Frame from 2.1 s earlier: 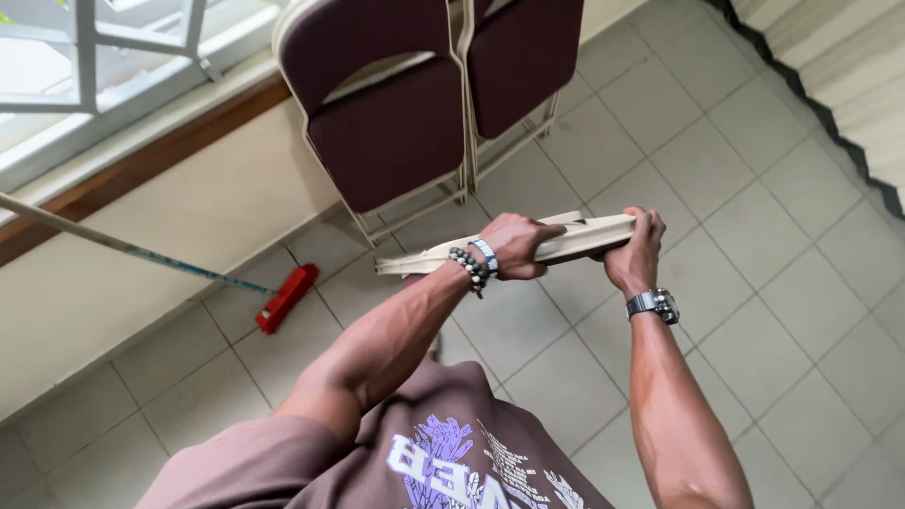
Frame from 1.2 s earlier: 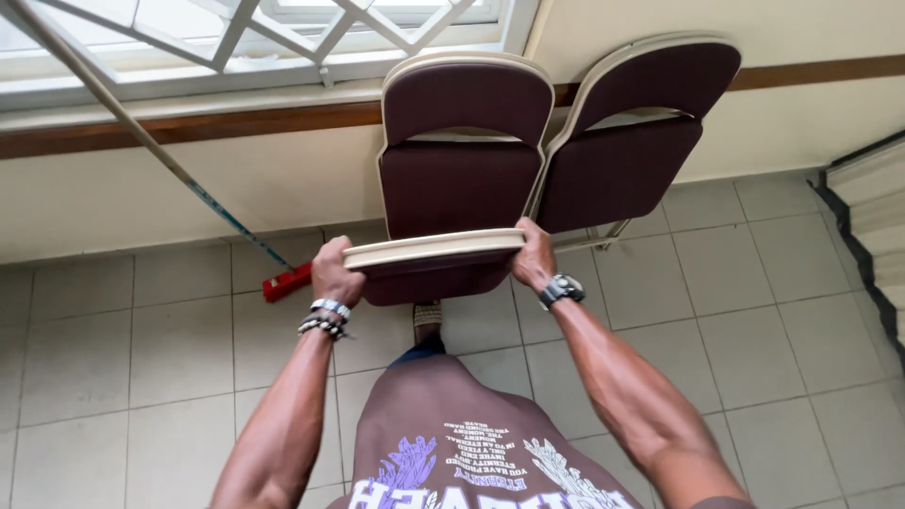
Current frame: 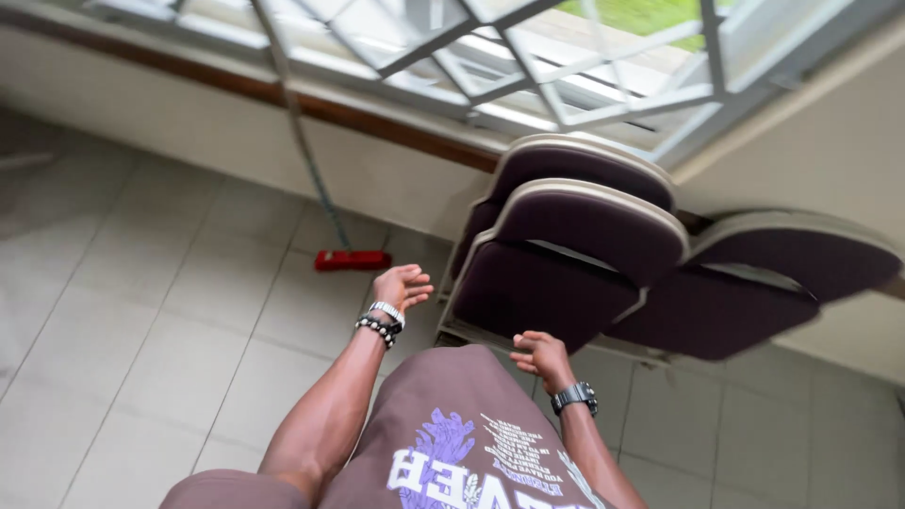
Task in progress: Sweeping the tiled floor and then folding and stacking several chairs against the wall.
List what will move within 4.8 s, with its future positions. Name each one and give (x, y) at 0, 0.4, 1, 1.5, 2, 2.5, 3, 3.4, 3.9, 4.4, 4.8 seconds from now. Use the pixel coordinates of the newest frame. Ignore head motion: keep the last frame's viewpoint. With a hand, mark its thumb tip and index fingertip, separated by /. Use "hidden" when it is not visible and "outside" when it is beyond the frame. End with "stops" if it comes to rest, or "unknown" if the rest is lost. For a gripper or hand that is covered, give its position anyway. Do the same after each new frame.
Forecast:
left hand: (419, 274)/(421, 270) (304, 410)/(306, 404) (108, 451)/(118, 447) outside outside outside outside outside outside outside outside
right hand: (526, 336)/(531, 334) (453, 381)/(450, 373) (256, 400)/(252, 406) outside outside outside outside outside outside outside outside

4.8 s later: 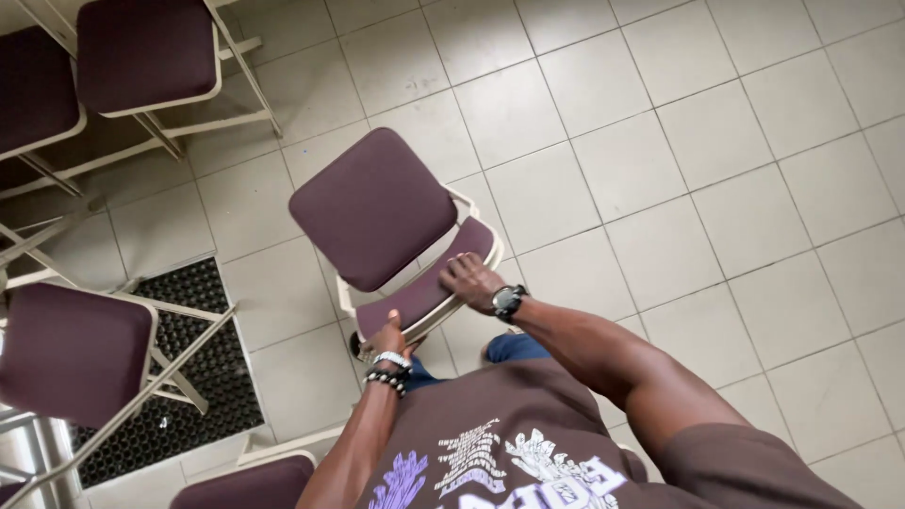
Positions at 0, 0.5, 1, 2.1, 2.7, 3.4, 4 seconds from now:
purple padded folding chair: (392, 236) (579, 191) (892, 197) outside outside outside (844, 82)
left hand: (392, 308)/(376, 330) (540, 255)/(497, 241) (718, 281)/(711, 279) (860, 158)/(904, 160) (858, 80)/(894, 74) outside (611, 108)/(586, 79)
right hand: (455, 286)/(448, 274) (641, 294)/(628, 260) (637, 357)/(641, 356) (858, 259)/(822, 256) outside/(855, 98) (863, 157)/(838, 171) outside/(888, 182)

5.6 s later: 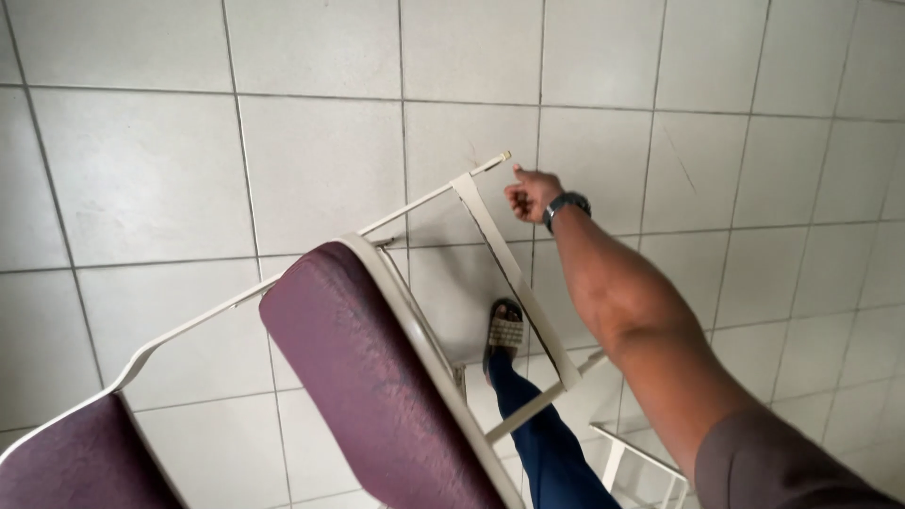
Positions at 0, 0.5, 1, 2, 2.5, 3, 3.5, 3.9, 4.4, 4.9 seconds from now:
purple padded folding chair: hidden (326, 369) (333, 382) (394, 304) (446, 316) (483, 364) (533, 400) (521, 413) (432, 461) outside
right hand: (514, 164)/(508, 189) (461, 164)/(457, 176) (507, 205)/(507, 215) outside (545, 393)/(541, 348) (608, 248)/(647, 199) (635, 341)/(674, 288) (639, 352)/(651, 305) (546, 421)/(599, 370) (461, 463)/(511, 409)

